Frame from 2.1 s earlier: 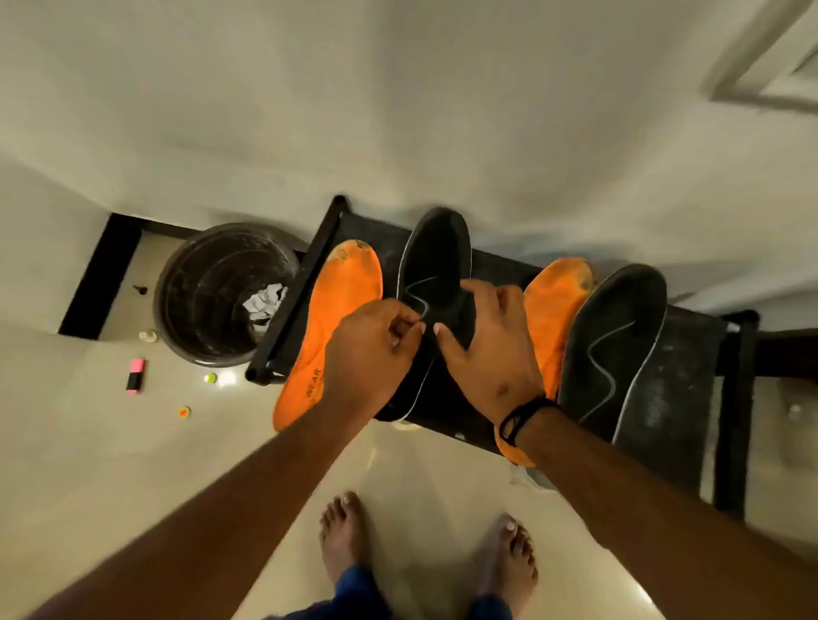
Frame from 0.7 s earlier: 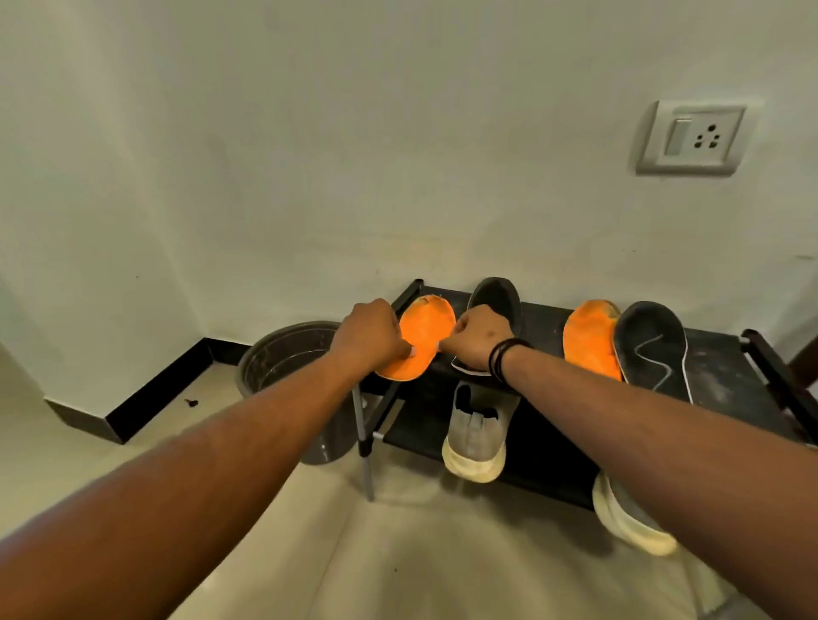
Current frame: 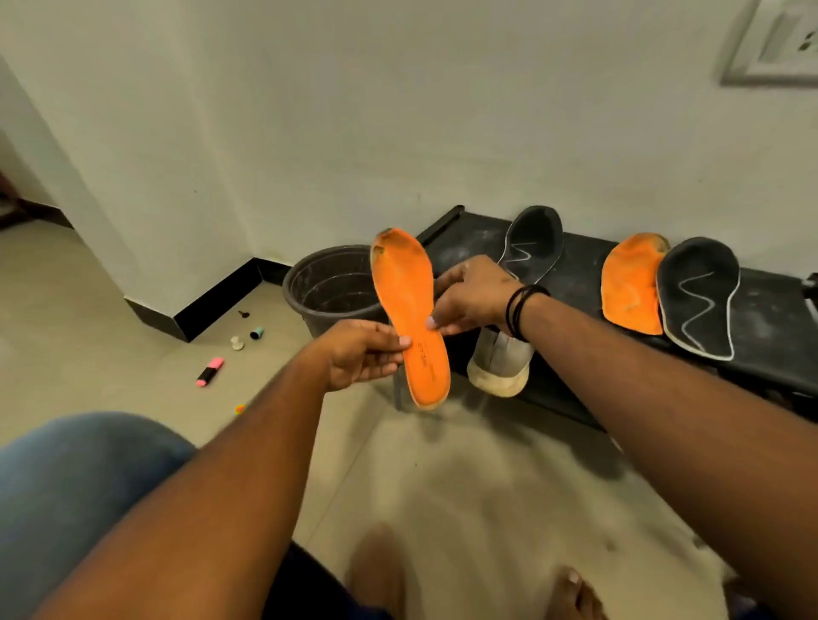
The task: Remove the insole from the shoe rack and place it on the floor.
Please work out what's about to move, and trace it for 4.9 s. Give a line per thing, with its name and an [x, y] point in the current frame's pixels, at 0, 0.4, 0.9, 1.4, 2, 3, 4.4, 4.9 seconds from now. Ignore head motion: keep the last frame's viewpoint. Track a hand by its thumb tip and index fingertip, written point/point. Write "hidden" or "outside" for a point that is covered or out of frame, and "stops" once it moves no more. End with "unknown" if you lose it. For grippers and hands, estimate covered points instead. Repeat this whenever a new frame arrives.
orange insole: [413, 317] [440, 477] [463, 459] stops
black insole with wavy line: [528, 249] [528, 249] [528, 249] [528, 249] [528, 249] [414, 224] [390, 455] [390, 455]
left hand: [409, 355]/[411, 351] [430, 494]/[423, 495] [446, 471]/[446, 469] [467, 422]/[476, 435] [565, 244]/[565, 246] [373, 242]/[386, 251] [368, 324]/[385, 339] [597, 248]/[606, 257]
right hand: [434, 339]/[434, 311] [471, 486]/[467, 486] [485, 470]/[479, 466] [473, 417]/[475, 430] [580, 249]/[573, 263] [421, 269]/[435, 240] [384, 348]/[392, 369] [627, 256]/[620, 256]

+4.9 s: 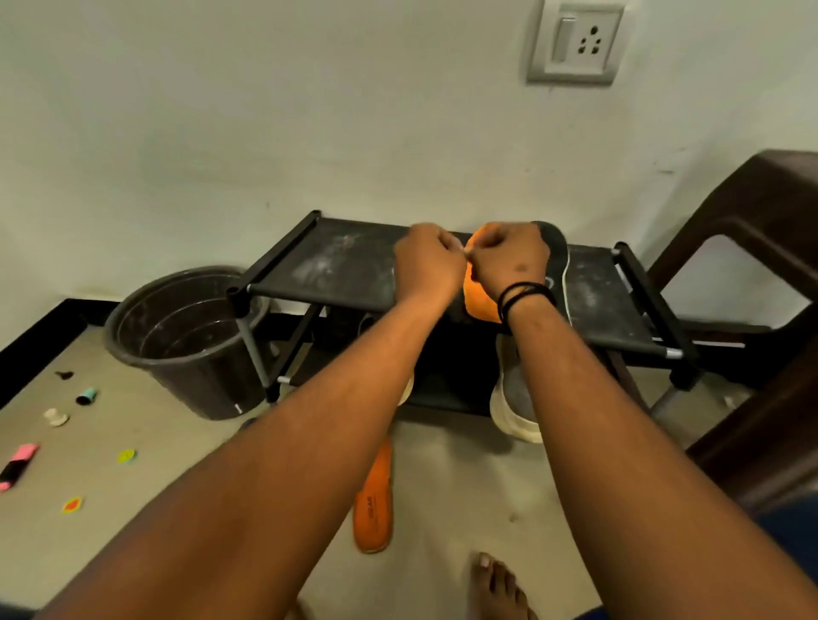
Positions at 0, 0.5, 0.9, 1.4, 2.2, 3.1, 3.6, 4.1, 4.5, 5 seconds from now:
orange insole: [476, 279] [481, 259] [442, 238] [285, 352] [325, 486] [318, 472] stops
black insole with wavy line: [556, 268] [556, 268] [556, 268] [556, 268] [556, 268] [556, 268] [528, 276] [504, 261] [322, 250] [133, 450]
left hand: [448, 246]/[458, 253] [468, 276]/[460, 277] [418, 231]/[413, 242] [252, 369]/[256, 371] [298, 487]/[299, 491] [280, 340]/[290, 370] [501, 270]/[495, 269] [486, 264]/[462, 266] [280, 260]/[273, 264] [98, 478]/[103, 481]
right hand: [475, 250]/[470, 250] [479, 281]/[486, 276] [436, 244]/[441, 233] [306, 372]/[307, 345] [346, 496]/[333, 482] [305, 366]/[296, 379] [538, 263]/[544, 261] [508, 277]/[515, 261] [325, 276]/[332, 263] [157, 471]/[165, 450]

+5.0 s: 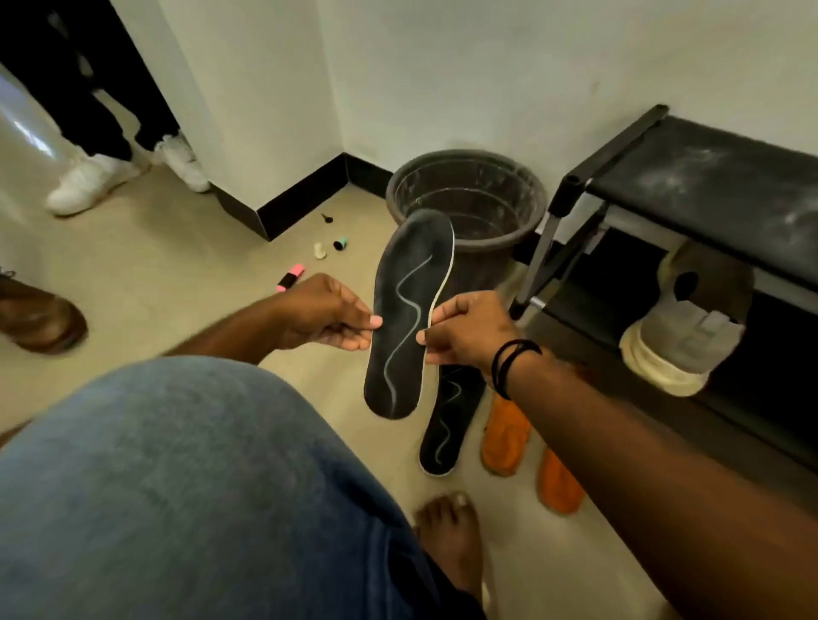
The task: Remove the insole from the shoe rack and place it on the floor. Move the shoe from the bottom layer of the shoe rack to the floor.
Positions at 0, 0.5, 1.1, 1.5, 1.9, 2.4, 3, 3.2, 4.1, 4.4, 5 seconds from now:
black insole with wavy line: [405, 314] [395, 386] [395, 379] stops
grey slip-on shoe: [688, 320] [688, 320] [688, 320] [688, 320] [695, 335] [688, 336] [789, 401] [817, 475] outside outside [790, 576]
grey slip-on shoe: outside outside outside outside outside outside outside outside [757, 531] [700, 495] [703, 486]
left hand: [373, 326]/[372, 329] [374, 390]/[371, 394] [435, 338]/[435, 344] [674, 304]/[664, 310] [750, 385]/[731, 316] [707, 381]/[700, 334] [815, 488]/[801, 462] outside outside outside [740, 528]/[713, 516]
right hand: [420, 344]/[432, 327] [405, 407]/[410, 391] [422, 378]/[425, 371] [644, 356]/[649, 353] outside outside outside outside [796, 573]/[817, 552] [721, 521]/[737, 515] [774, 525]/[783, 537]

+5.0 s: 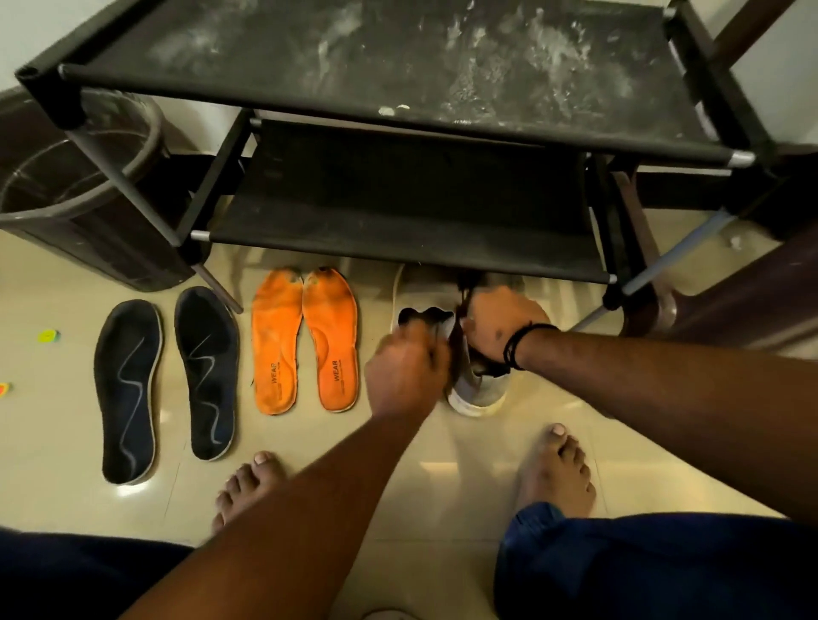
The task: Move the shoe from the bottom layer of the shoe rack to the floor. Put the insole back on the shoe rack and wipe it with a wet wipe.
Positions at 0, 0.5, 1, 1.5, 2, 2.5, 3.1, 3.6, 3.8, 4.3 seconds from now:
black insole with wavy line: [210, 372] [210, 372] [210, 372] [210, 372] [210, 372] [210, 372] [210, 372] [197, 365] [198, 367] [118, 328]
left hand: [440, 337]/[427, 338] [415, 345]/[408, 331] [414, 337]/[413, 328] [417, 320]/[402, 314] [413, 291]/[408, 306] [261, 286]/[267, 305] [202, 382]/[188, 381] [198, 390]/[194, 411] [191, 381]/[193, 395] [81, 316]/[108, 322]
right hand: [461, 319]/[474, 323] [486, 378]/[495, 369] [496, 359]/[502, 354] [480, 326]/[495, 334] [444, 289]/[446, 286] [285, 297]/[295, 315] [234, 392]/[234, 394] [221, 389]/[231, 385] [234, 379]/[237, 371] [201, 319]/[171, 301]

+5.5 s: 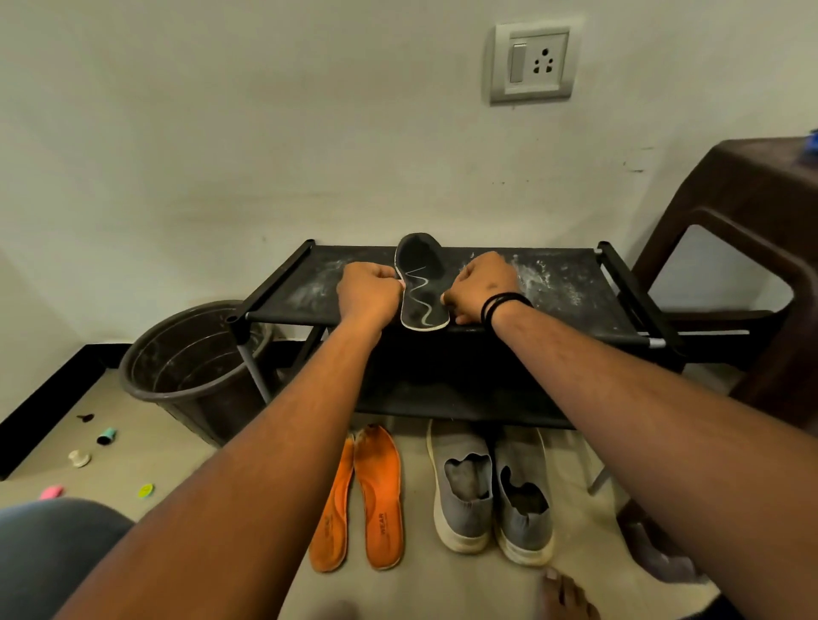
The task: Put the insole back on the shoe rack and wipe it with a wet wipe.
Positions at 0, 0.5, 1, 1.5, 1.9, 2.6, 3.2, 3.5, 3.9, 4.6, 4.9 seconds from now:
black insole with wavy line: [422, 283] [424, 277] [424, 277] [424, 277] [424, 277] [424, 277] [424, 287] [426, 285] [418, 267] [458, 281] [445, 284]
crumpled wet wipe: hidden hidden hidden outside outside [481, 216] [474, 299] [472, 291] [489, 209] [500, 251] [483, 259]
left hand: [399, 283]/[406, 275] [538, 193]/[560, 209] outside outside outside [468, 204]/[462, 205] [402, 263]/[389, 271] [392, 257]/[387, 262] [382, 263]/[386, 266] [453, 299]/[451, 283] [459, 297]/[469, 273]
right hand: [450, 297]/[451, 293] [543, 197]/[549, 204] outside outside outside [484, 209]/[468, 212] [434, 290]/[453, 292] [447, 293]/[462, 291] [490, 219]/[478, 212] [496, 261]/[492, 246] [483, 261]/[478, 257]

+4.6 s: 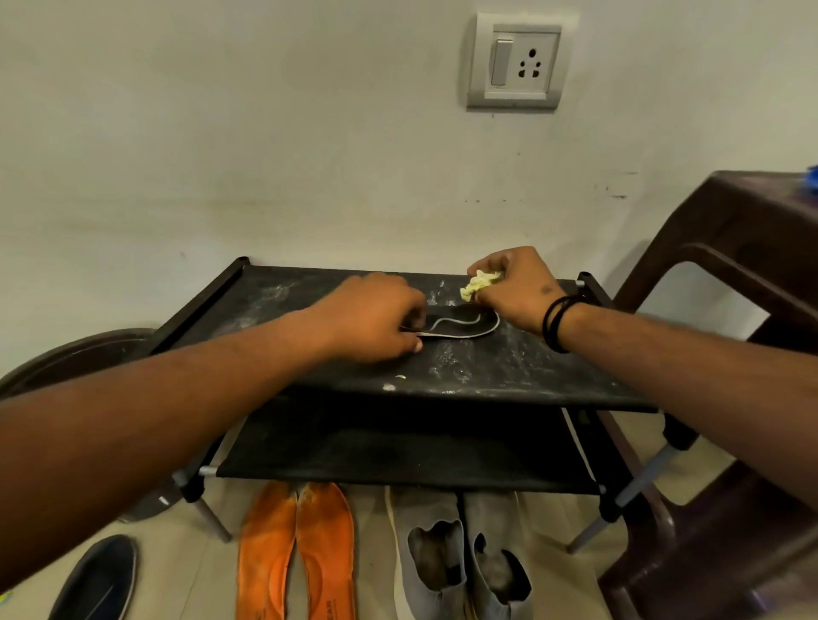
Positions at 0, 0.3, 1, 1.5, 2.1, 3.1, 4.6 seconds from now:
black insole with wavy line: [428, 321] [411, 322] [399, 327] stops
crumpled wet wipe: [478, 284] [457, 292] [440, 304] [449, 307] [435, 304] [446, 293] [445, 304]
left hand: [423, 344]/[419, 323] [429, 339]/[439, 307] [430, 341]/[421, 317] stops
right hand: [473, 296]/[467, 278] [457, 294]/[451, 288] [442, 304]/[427, 300] [447, 303]/[443, 299] [438, 300]/[431, 301] [441, 294]/[438, 297] [441, 305]/[441, 304]

